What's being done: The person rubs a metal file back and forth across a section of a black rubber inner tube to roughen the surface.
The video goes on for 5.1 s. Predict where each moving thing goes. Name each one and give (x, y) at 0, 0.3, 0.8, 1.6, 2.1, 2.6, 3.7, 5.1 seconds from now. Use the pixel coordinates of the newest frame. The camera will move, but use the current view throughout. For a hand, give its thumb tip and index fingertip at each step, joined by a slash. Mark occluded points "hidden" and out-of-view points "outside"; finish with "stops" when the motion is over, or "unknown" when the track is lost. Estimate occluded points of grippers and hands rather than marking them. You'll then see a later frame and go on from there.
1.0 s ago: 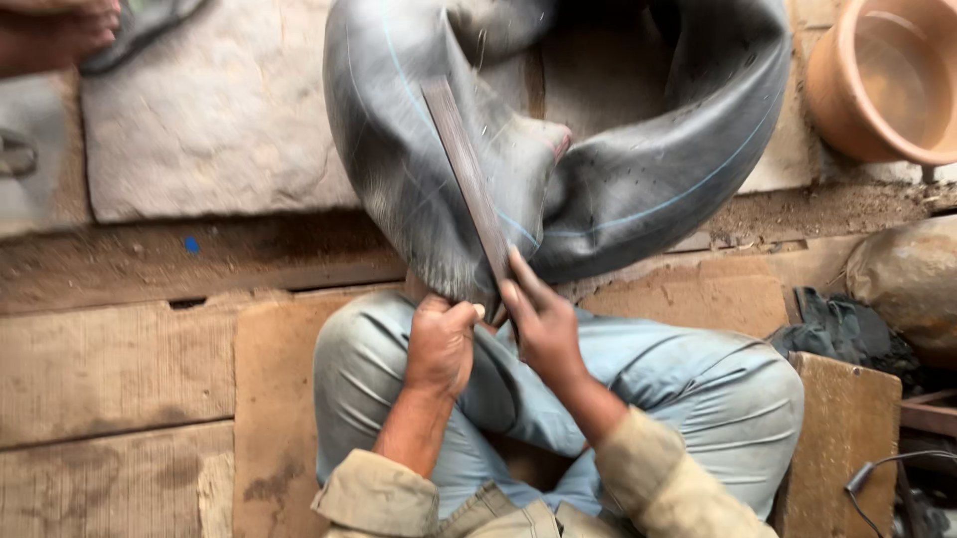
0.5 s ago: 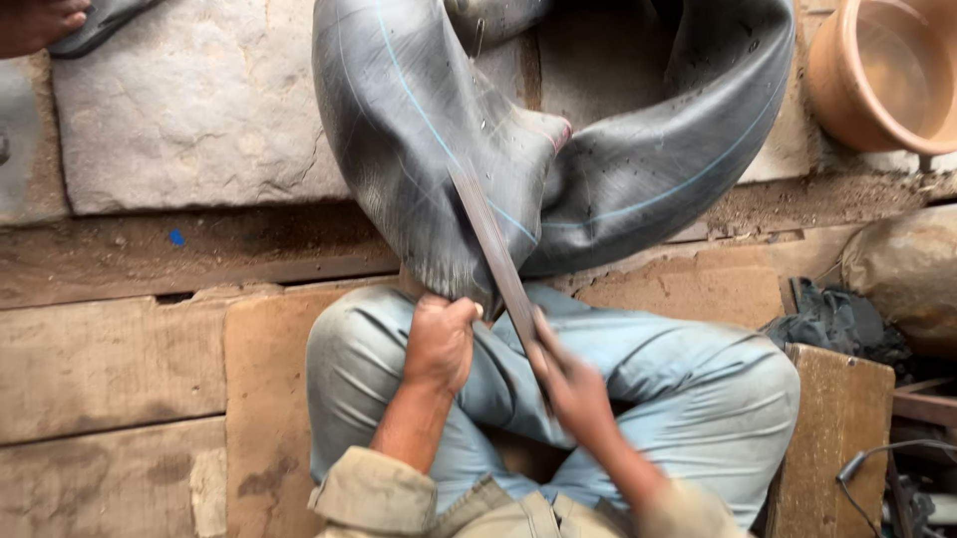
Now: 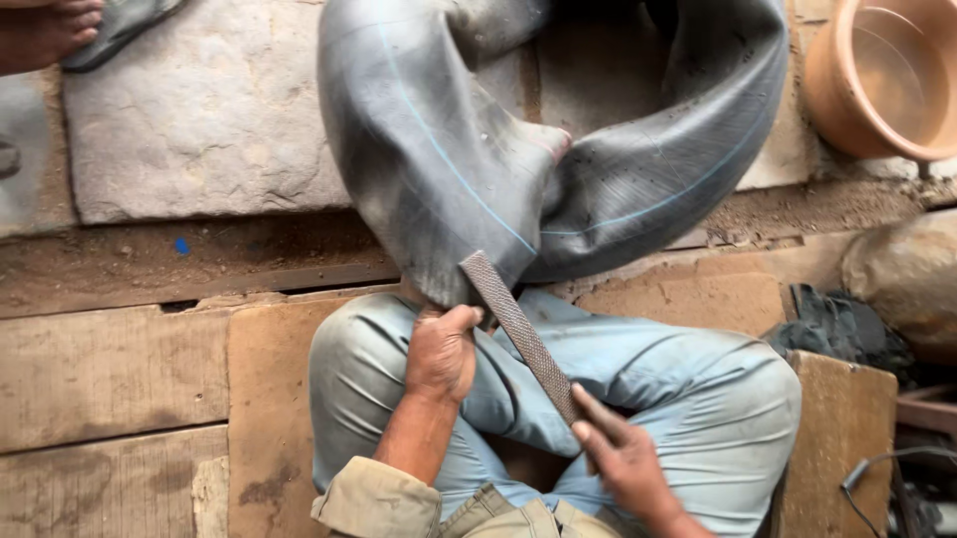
flat metal file: (522, 336) (446, 170) (462, 234) (483, 146) (478, 213) (507, 292) (528, 333) (586, 154)
black rubber inner tube: (516, 157) (513, 158) (513, 160) (522, 148) (541, 152) (514, 145) (518, 155) (530, 144)
left hand: (475, 306)/(474, 277) (473, 306)/(476, 285) (472, 304)/(472, 275) (477, 313)/(482, 284) (483, 311)/(493, 288) (484, 306)/(488, 287) (482, 306)/(480, 284) (489, 301)/(493, 270)
right hand: (566, 404)/(566, 365) (505, 280)/(507, 244) (514, 334)/(517, 298) (520, 269)/(529, 236) (519, 316)/(526, 282) (545, 376)/(548, 341) (565, 405)/(566, 368) (611, 232)/(604, 240)

